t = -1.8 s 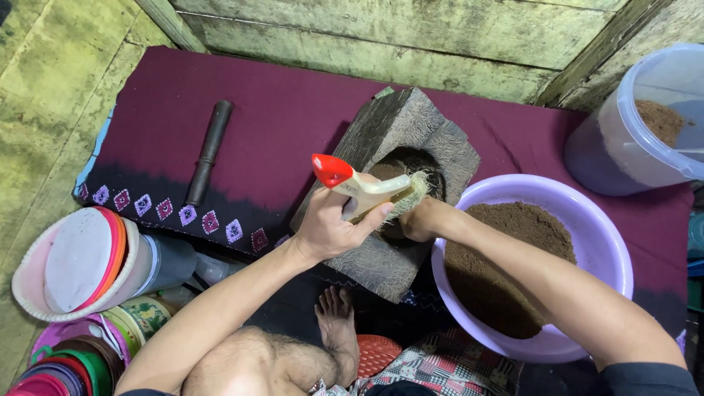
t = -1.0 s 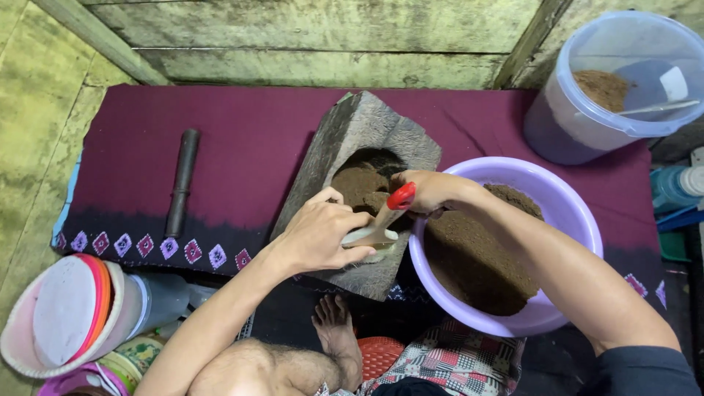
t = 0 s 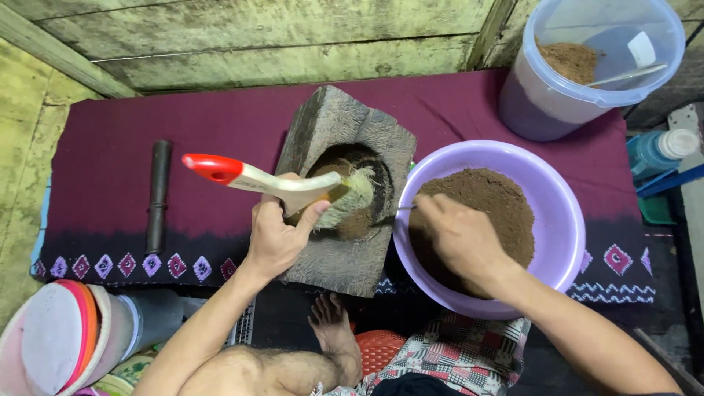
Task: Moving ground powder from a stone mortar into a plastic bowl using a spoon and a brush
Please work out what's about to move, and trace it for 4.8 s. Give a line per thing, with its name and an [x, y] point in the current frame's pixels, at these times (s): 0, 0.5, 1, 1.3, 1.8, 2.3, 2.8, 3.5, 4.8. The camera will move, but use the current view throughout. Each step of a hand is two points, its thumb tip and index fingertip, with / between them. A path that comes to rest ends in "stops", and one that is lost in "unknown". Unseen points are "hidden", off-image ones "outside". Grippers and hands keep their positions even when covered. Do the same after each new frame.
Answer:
paintbrush with red-tipped handle: [293, 191] [273, 151] [268, 157] [268, 158] [268, 160] [269, 161] [274, 163] [269, 168] [364, 205]
metal spoon: [406, 208] [376, 218] [349, 227] [343, 217] [415, 211] [418, 204] [421, 197] [350, 215] [464, 211]
left hand: [324, 205]/[307, 190] [296, 149]/[285, 143] [296, 160]/[287, 146] [295, 161]/[284, 147] [292, 164]/[284, 146] [298, 170]/[284, 147] [300, 176]/[284, 150] [302, 184]/[288, 168] [358, 231]/[351, 210]
right hand: [429, 219]/[421, 210] [380, 207]/[372, 206] [366, 223]/[357, 220] [361, 215]/[362, 222] [362, 206]/[349, 202] [357, 205]/[359, 207] [372, 195]/[378, 199] [366, 223]/[373, 222] [471, 218]/[471, 230]

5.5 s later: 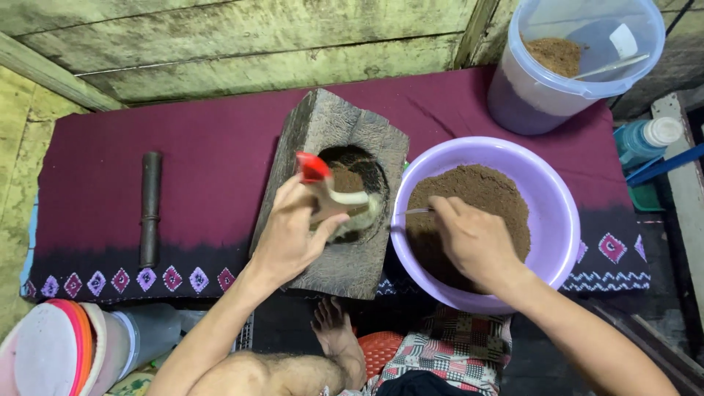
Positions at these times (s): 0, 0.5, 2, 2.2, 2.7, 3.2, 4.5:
paintbrush with red-tipped handle: [334, 199] [258, 169] [302, 167] [299, 168] [289, 164] [264, 190] [269, 170]
metal spoon: [421, 211] [424, 199] hidden [363, 224] [355, 217] hidden hidden
left hand: [346, 213]/[334, 192] [292, 180]/[266, 162] [315, 177]/[303, 165] [312, 177]/[301, 162] [303, 179]/[292, 167] [279, 176]/[256, 180] [276, 171]/[260, 134]
right hand: [438, 218]/[438, 214] [368, 178]/[362, 169] [381, 204]/[367, 185] [382, 230]/[372, 221] [376, 225]/[364, 210] [362, 211]/[342, 206] [354, 209]/[342, 206]

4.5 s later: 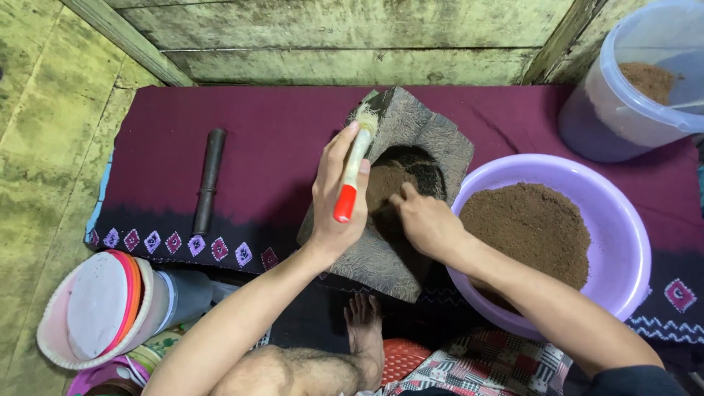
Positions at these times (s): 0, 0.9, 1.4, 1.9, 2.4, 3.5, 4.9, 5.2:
paintbrush with red-tipped handle: [355, 160] [346, 160] [307, 175] [333, 162] [339, 164] [411, 213] [345, 171] [344, 168]
metal spoon: hidden [381, 168] [385, 188] [388, 205] [391, 219] [521, 242] hidden hidden
left hand: [362, 162]/[354, 125] [358, 159]/[354, 127] [339, 163]/[320, 139] [362, 167]/[354, 145] [369, 174]/[362, 152] [409, 234]/[397, 214] [372, 170]/[359, 156] [372, 171]/[361, 156]
right hand: [412, 211]/[398, 207] [405, 186]/[392, 172] [412, 186]/[401, 175] [416, 215]/[407, 208] [416, 220]/[420, 224] [533, 251]/[533, 262] [404, 191]/[399, 194] [419, 216]/[397, 210]

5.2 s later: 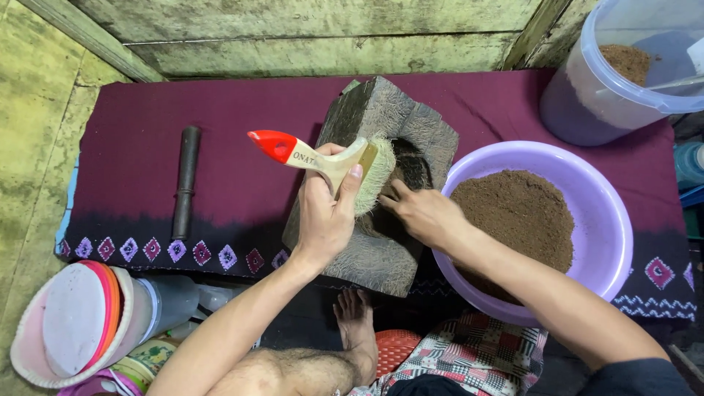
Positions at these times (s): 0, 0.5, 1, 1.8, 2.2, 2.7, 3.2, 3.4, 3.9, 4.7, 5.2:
paintbrush with red-tipped handle: [332, 166] [324, 165] [327, 168] [331, 170] [334, 175] [406, 228] [401, 194] [371, 172] [321, 166] stops
metal spoon: hidden hidden hidden hidden hidden [466, 216] [514, 221] [488, 196] hidden hidden hidden
left hand: [362, 168]/[349, 153] [350, 167]/[339, 154] [347, 168]/[338, 156] [350, 172]/[341, 157] [357, 182]/[349, 165] [399, 252]/[398, 231] [400, 217]/[392, 196] [389, 182]/[377, 192] [347, 163]/[336, 166] [346, 163]/[336, 169] [339, 164]/[335, 162]
right hand: [411, 210]/[387, 204] [412, 179]/[400, 167] [425, 196]/[415, 184] [400, 221]/[408, 228] [401, 217]/[407, 225] [479, 218]/[481, 231] [530, 230]/[536, 229] [509, 211]/[506, 197] [415, 180]/[402, 161] [403, 182]/[401, 175] [397, 169]/[397, 154]

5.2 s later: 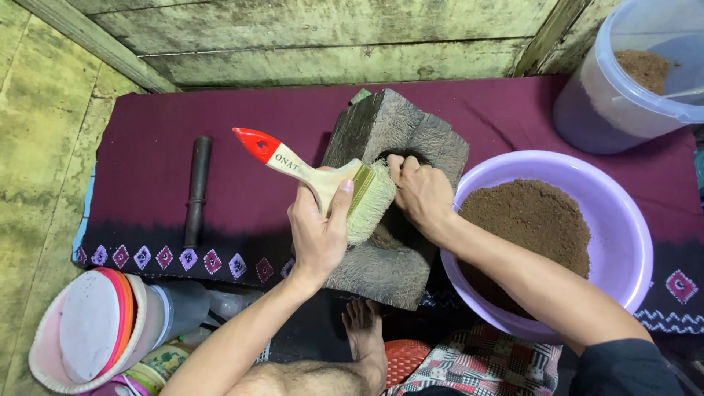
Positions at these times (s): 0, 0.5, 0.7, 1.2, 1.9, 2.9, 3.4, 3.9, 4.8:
left hand: [345, 180]/[341, 177] [348, 183]/[340, 177] [347, 184]/[339, 177] [346, 184]/[339, 177] [338, 184]/[335, 176] [337, 186]/[333, 175] [336, 186]/[335, 177] [336, 186]/[334, 175] [343, 200]/[343, 186]
right hand: [405, 180]/[405, 164] [413, 216]/[414, 215] [408, 186]/[411, 175] [409, 217]/[406, 207] [410, 209]/[409, 206] [412, 218]/[413, 208] [416, 212]/[414, 206] [415, 212]/[413, 206] [410, 230]/[415, 234]

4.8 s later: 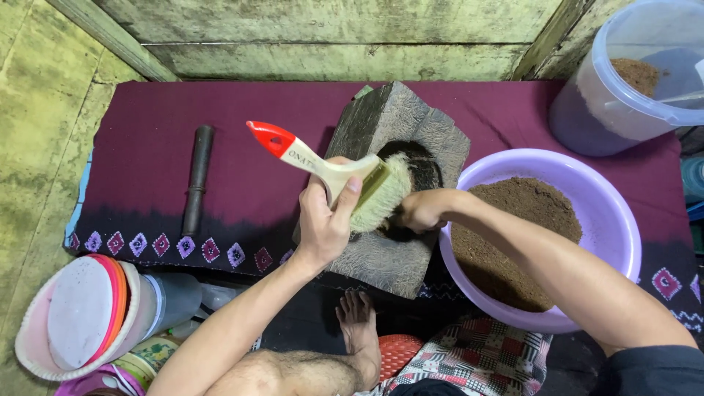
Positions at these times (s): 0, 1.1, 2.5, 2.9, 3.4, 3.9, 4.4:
paintbrush with red-tipped handle: [336, 176] [391, 175] [333, 151] [327, 144] [331, 141] [323, 140] [320, 149]
metal spoon: hidden [517, 214] hidden hidden hidden [470, 202] [462, 218]
left hand: [357, 183]/[355, 172] [420, 186]/[401, 184] [358, 148]/[356, 142] [349, 134]/[346, 125] [349, 130]/[347, 121] [341, 130]/[342, 121] [336, 142]/[337, 136]
right hand: [410, 225]/[415, 229] [542, 230]/[542, 221] [398, 207]/[400, 212] [409, 181]/[401, 167] [408, 175]/[394, 164] [415, 201]/[416, 206] [413, 212]/[412, 214]

